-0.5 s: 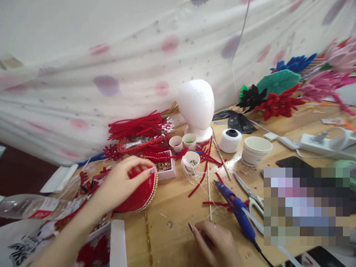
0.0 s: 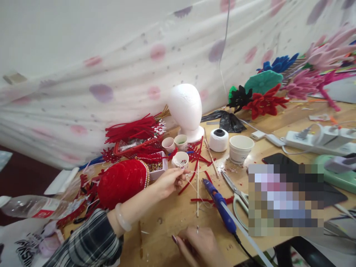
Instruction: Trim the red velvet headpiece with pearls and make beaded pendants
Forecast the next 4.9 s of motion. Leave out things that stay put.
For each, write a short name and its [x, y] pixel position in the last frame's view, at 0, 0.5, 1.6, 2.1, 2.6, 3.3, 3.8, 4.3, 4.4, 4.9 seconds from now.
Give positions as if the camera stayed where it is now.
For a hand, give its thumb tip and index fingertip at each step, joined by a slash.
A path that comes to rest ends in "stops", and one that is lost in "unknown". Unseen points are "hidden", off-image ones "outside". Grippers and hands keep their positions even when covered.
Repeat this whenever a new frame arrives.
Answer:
thin white string: [190, 185] [180, 171] [153, 214] [145, 221] [148, 235] [148, 245] [151, 246] [153, 240] [154, 240] [160, 239]
left hand: [188, 170]/[188, 172] [180, 145]/[179, 146] [142, 214]/[140, 222] [138, 229]/[137, 231] [146, 235]/[142, 241] [142, 249]/[146, 251] [145, 249]/[150, 257] [150, 247]/[152, 250] [151, 245]/[153, 248] [156, 253]/[163, 252]
right hand: [181, 235]/[181, 246] [181, 238]/[181, 246] [170, 214]/[173, 226] [172, 209]/[170, 213] [145, 230]/[152, 240] [140, 248]/[161, 258] [144, 245]/[156, 252] [149, 243]/[156, 249] [152, 240]/[159, 248] [156, 233]/[156, 245]

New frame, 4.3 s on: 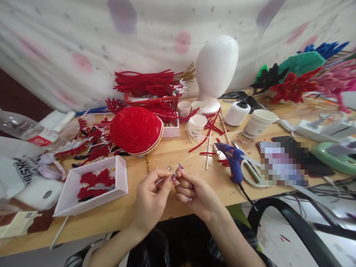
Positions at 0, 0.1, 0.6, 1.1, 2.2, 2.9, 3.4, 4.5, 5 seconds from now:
thin white string: [176, 172] [176, 173] [178, 175] [176, 184] [173, 177] [174, 179] [174, 176] [184, 183] [185, 182]
left hand: [173, 176]/[174, 179] [173, 176]/[175, 178] [174, 184]/[183, 182] [172, 183]/[175, 189] [178, 183]/[185, 181] [174, 187]/[179, 189] [176, 185]/[181, 188] [181, 181]/[185, 188] [183, 181]/[186, 188]
right hand: [179, 169]/[180, 178] [181, 168]/[182, 178] [179, 167]/[174, 179] [178, 185]/[174, 195] [185, 178]/[183, 188] [183, 177]/[184, 189] [184, 177]/[184, 190] [189, 179]/[188, 189] [190, 182]/[187, 188]

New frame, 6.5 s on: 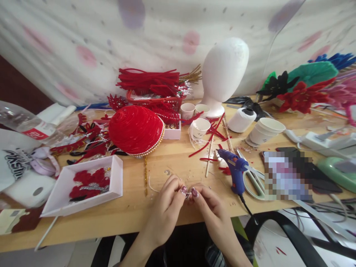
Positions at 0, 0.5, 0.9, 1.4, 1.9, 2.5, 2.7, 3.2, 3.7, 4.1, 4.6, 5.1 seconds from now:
thin white string: [187, 194] [188, 187] [190, 195] [191, 198] [188, 198] [192, 199] [194, 189] [188, 190] [187, 195] [181, 196] [181, 200] [187, 195]
left hand: [185, 184]/[185, 199] [189, 197]/[192, 194] [186, 201]/[193, 202] [189, 196]/[193, 208] [178, 197]/[166, 214] [180, 223]/[179, 204] [195, 192]/[195, 185] [185, 188]/[192, 184] [185, 181]/[187, 194] [181, 183]/[180, 198] [184, 188]/[178, 204] [193, 190]/[193, 202]
right hand: [193, 191]/[187, 200] [195, 188]/[188, 197] [194, 193]/[189, 203] [195, 196]/[190, 205] [200, 193]/[196, 200] [204, 186]/[196, 191] [200, 190]/[193, 190] [195, 190]/[190, 190] [190, 193]/[188, 190] [184, 203]/[179, 199] [183, 213]/[176, 209] [188, 199]/[186, 206]

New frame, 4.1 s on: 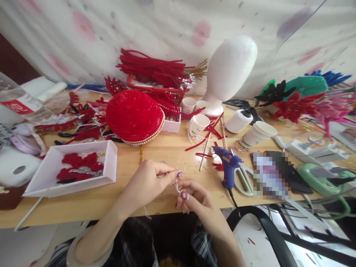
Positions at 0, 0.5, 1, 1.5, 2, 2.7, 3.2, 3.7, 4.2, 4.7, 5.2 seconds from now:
thin white string: [177, 185] [177, 189] [183, 185] [187, 189] [185, 193] [186, 199] [188, 196] [189, 197] [189, 194] [185, 193] [186, 200]
left hand: [178, 173]/[176, 187] [181, 177]/[173, 192] [190, 180]/[188, 191] [181, 187]/[174, 198] [180, 191]/[170, 197] [185, 190]/[175, 197] [182, 190]/[180, 198] [185, 184]/[187, 194] [192, 191]/[186, 207] [185, 190]/[182, 205] [187, 198]/[181, 212]
right hand: [181, 191]/[174, 188] [179, 200]/[172, 196] [185, 188]/[181, 194] [191, 186]/[190, 196] [190, 185]/[188, 196] [185, 193]/[191, 203] [191, 191]/[198, 203] [193, 188]/[195, 201] [191, 184]/[191, 197] [189, 184]/[190, 198] [185, 189]/[188, 203]

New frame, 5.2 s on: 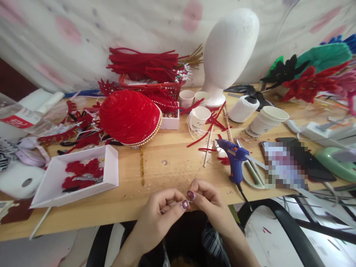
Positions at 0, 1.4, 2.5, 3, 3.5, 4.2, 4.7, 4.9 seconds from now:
thin white string: [189, 201] [179, 196] [181, 192] [177, 192] [175, 195] [178, 201] [179, 198] [178, 197]
left hand: [190, 199]/[185, 213] [184, 197]/[183, 208] [176, 190]/[180, 197] [171, 190]/[176, 196] [174, 183]/[174, 195] [179, 187]/[176, 203] [178, 183]/[176, 198] [177, 181]/[174, 194]
right hand: [187, 190]/[193, 203] [181, 185]/[181, 190] [185, 186]/[182, 195] [180, 185]/[180, 196] [179, 190]/[180, 202] [182, 200]/[183, 211] [184, 196]/[185, 207] [183, 196]/[183, 205]

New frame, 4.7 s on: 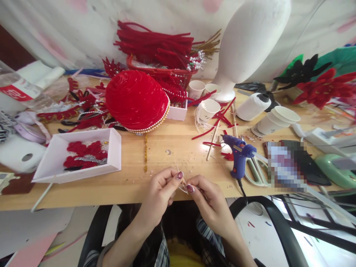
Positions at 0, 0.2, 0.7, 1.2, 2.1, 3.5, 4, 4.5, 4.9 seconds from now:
thin white string: [182, 186] [182, 185] [185, 188] [188, 192] [186, 190] [184, 186] [185, 188] [195, 193] [200, 202]
left hand: [184, 172]/[180, 186] [184, 170]/[177, 183] [186, 174]/[180, 186] [189, 179]/[188, 191] [188, 183]/[184, 193] [192, 184]/[182, 190] [190, 189]/[187, 196] [191, 188]/[190, 194] [199, 194]/[198, 199]
right hand: [188, 185]/[187, 195] [187, 185]/[185, 193] [191, 185]/[186, 193] [197, 183]/[190, 201] [187, 187]/[194, 201] [188, 181]/[191, 191] [192, 176]/[195, 192] [202, 186]/[198, 199] [203, 192]/[199, 212]

